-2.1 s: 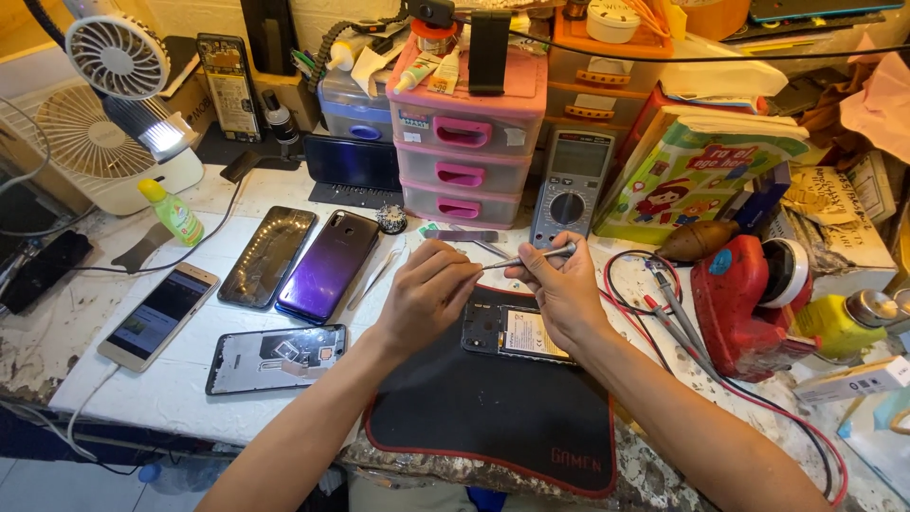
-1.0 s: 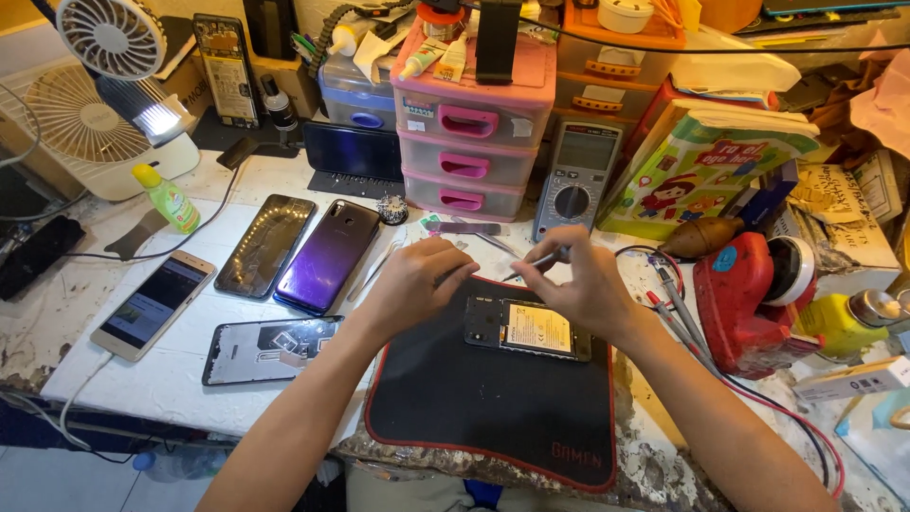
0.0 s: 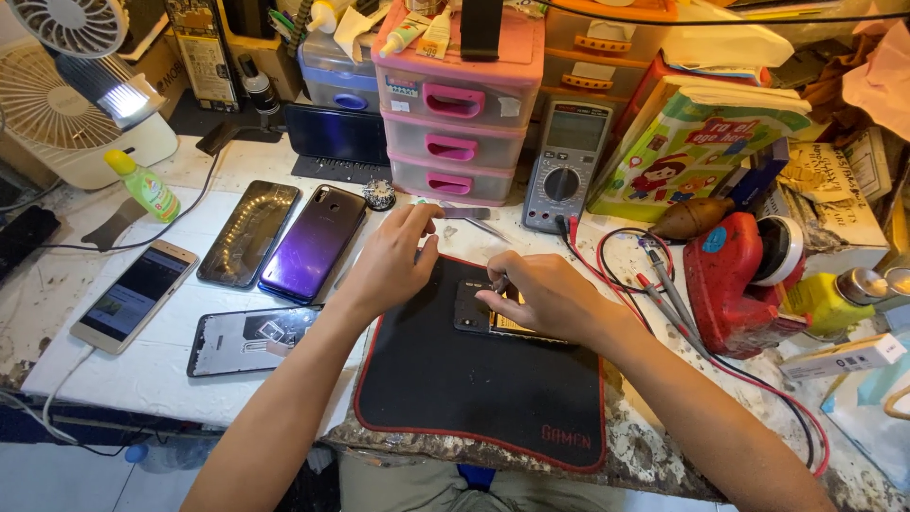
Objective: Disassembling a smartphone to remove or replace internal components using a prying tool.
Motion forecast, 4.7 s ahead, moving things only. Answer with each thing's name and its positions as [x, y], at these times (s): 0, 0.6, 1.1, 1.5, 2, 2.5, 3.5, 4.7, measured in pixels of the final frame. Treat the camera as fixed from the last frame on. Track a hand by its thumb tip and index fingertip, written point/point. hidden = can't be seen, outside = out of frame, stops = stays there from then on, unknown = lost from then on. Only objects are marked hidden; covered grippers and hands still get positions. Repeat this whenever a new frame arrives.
small metal precision screwdriver: [500, 283] [490, 282] [493, 283] [485, 290] [493, 280] [492, 284] [497, 281] [466, 286]
left hand: [434, 241]/[444, 219] [438, 247]/[448, 227] [446, 250]/[456, 234] [448, 251]/[456, 238] [448, 252]/[456, 240] [446, 252]/[454, 239] [449, 253]/[457, 241] [411, 261]/[433, 288]
right hand: [487, 292]/[492, 276] [486, 300]/[481, 273] [487, 300]/[484, 278] [482, 305]/[479, 283] [478, 307]/[484, 267] [482, 300]/[482, 271] [495, 301]/[489, 272] [455, 295]/[467, 288]

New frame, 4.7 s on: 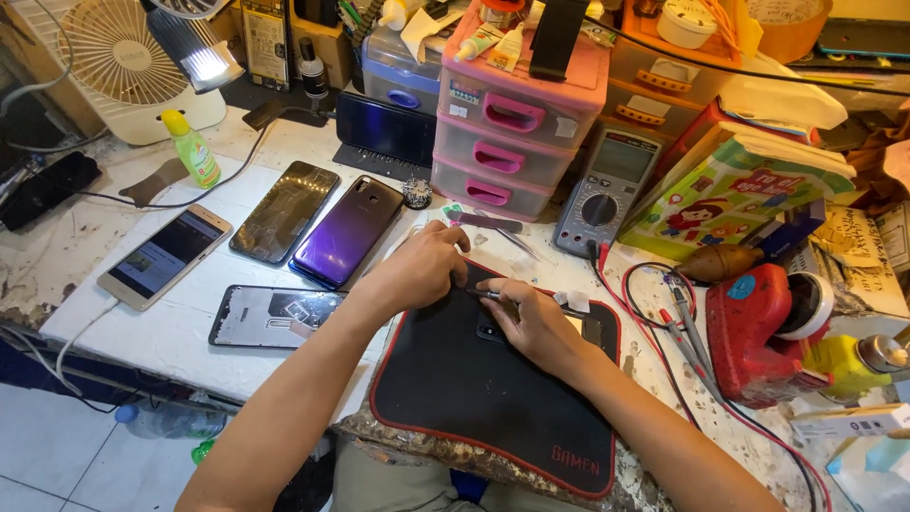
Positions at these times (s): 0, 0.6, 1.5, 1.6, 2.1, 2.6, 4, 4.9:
small metal precision screwdriver: [496, 296] [497, 296] [514, 283] [513, 282] [528, 272] [554, 248] [529, 309] [522, 315]
left hand: [442, 263]/[459, 294] [444, 265]/[460, 292] [466, 264]/[473, 260] [469, 276]/[472, 264] [477, 264]/[486, 261] [494, 258]/[499, 256] [477, 270]/[490, 244] [455, 258]/[465, 265]
right hand: [483, 304]/[499, 298] [483, 301]/[501, 296] [505, 292]/[533, 295] [504, 291]/[531, 296] [518, 278]/[557, 271] [551, 250]/[589, 239] [517, 331]/[518, 306] [513, 335]/[513, 312]

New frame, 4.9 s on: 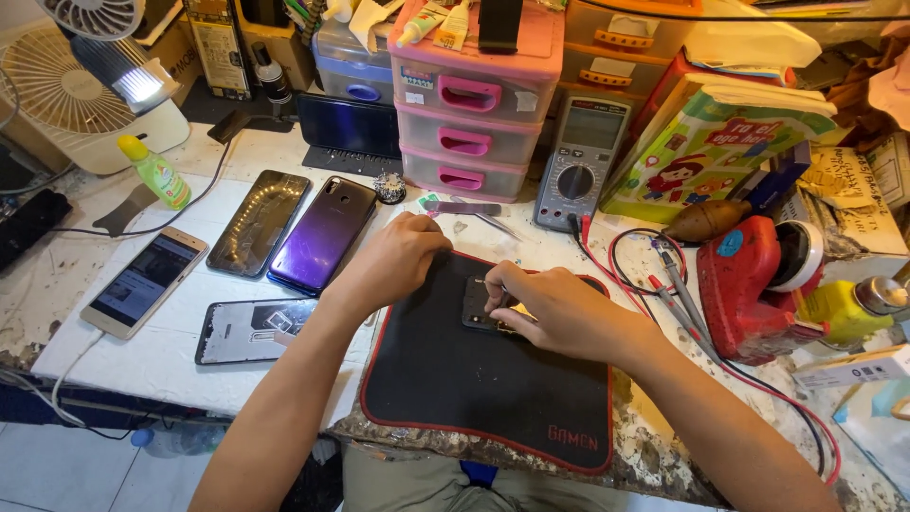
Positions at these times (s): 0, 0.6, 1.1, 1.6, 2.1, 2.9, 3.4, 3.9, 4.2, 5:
small metal precision screwdriver: [503, 299] [501, 293] [496, 297] [499, 294] [503, 273] [527, 255] [524, 265] [525, 266] [521, 265] [507, 270]
left hand: [434, 249]/[445, 255] [446, 265]/[449, 262] [460, 253]/[455, 254] [460, 251]/[455, 252] [468, 248]/[471, 250] [469, 236]/[474, 243] [475, 242]/[478, 253] [475, 243]/[480, 254] [474, 243]/[479, 253] [452, 220]/[467, 228]
right hand: [496, 320]/[494, 297] [492, 318]/[491, 279] [494, 317]/[487, 288] [494, 311]/[490, 282] [488, 291]/[500, 260] [504, 259]/[533, 249] [503, 260]/[539, 263] [497, 260]/[534, 264] [496, 259]/[530, 259] [492, 286]/[502, 262]

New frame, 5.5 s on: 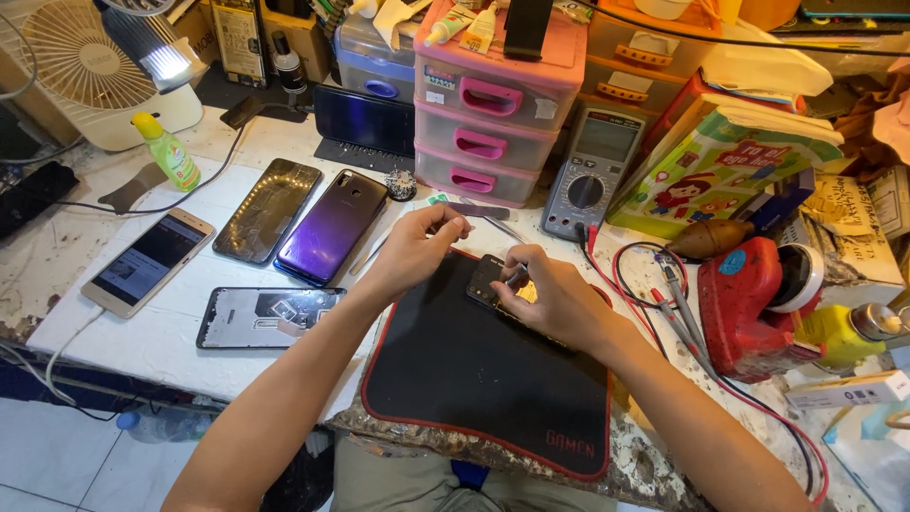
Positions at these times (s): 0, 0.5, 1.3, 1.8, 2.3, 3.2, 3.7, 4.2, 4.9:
small metal precision screwdriver: [513, 277] [504, 280] [515, 274] [511, 275] [509, 273] [534, 257] stops
left hand: [459, 219]/[471, 229] [439, 251]/[446, 258] [443, 262]/[447, 262] [445, 264]/[442, 268] [448, 262]/[448, 263] [485, 258]/[485, 267] [483, 254]/[485, 265] [484, 255]/[482, 267] [478, 259]/[494, 256]
right hand: [496, 294]/[505, 266] [488, 302]/[494, 265] [499, 287]/[507, 260] [496, 288]/[506, 261] [499, 291]/[504, 263] [514, 267]/[532, 246] [511, 265]/[531, 245] [509, 266]/[530, 245] [518, 272]/[518, 240]

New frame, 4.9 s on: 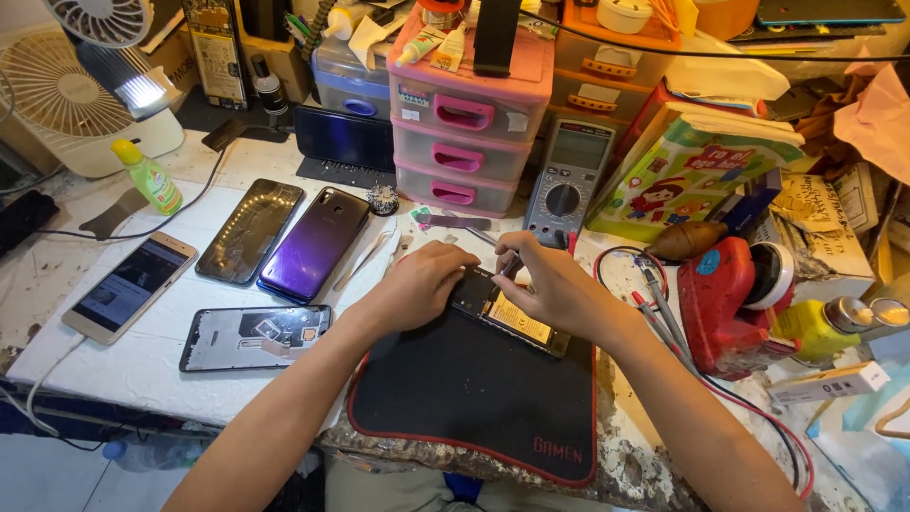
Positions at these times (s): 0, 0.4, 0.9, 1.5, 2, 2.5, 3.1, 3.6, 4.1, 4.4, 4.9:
small metal precision screwdriver: [506, 263] [503, 264] [490, 248] [475, 245] stops
left hand: [457, 271]/[474, 268] [441, 266]/[460, 265] [434, 274]/[457, 262] [430, 277]/[438, 274] [434, 276]/[438, 274] [437, 278]/[440, 277] [437, 277]/[444, 268] [372, 239]/[354, 207] [346, 255]/[304, 184] [345, 256]/[303, 185] [339, 256]/[296, 186]
right hand: [498, 282]/[495, 251] [492, 284]/[489, 252] [479, 266]/[480, 235] [470, 264]/[463, 229] [471, 270]/[462, 240] [474, 262]/[475, 238] [464, 270]/[470, 238] [474, 269]/[471, 236] [481, 271]/[476, 239] [476, 269]/[471, 239] [474, 268]/[465, 240]

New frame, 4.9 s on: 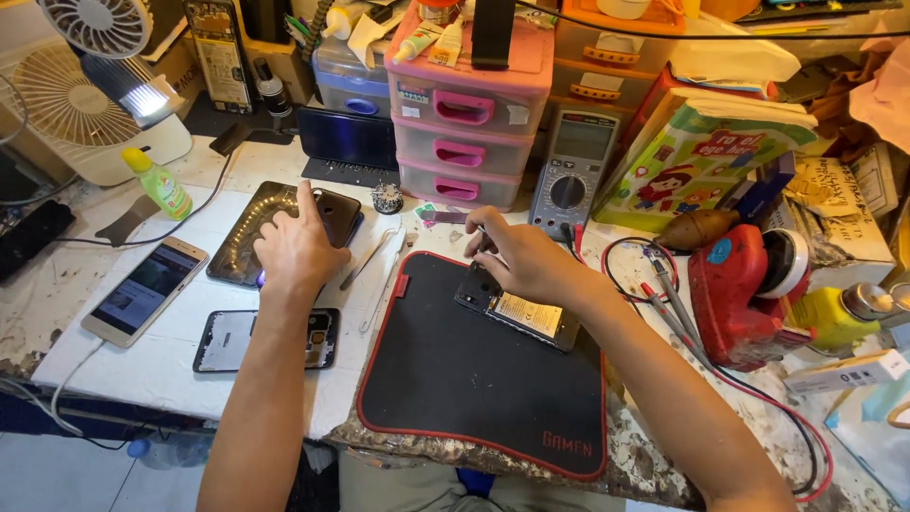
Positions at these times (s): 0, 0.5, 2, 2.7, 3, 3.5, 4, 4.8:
small metal precision screwdriver: [481, 240] [481, 239] [484, 238] [485, 238] [489, 238] [487, 234] [462, 255] [489, 231]
left hand: [345, 254]/[301, 186] [357, 243]/[305, 180] [382, 188]/[383, 191] [388, 188]/[387, 184] [413, 212]/[399, 212] [421, 266]/[427, 269] [410, 250]/[415, 251] [445, 251]/[448, 249]
right hand: [479, 262]/[469, 234] [475, 257]/[470, 228] [477, 255]/[473, 229] [480, 258]/[473, 230] [480, 256]/[475, 227] [477, 256]/[476, 231] [449, 268]/[458, 250] [473, 238]/[496, 222]

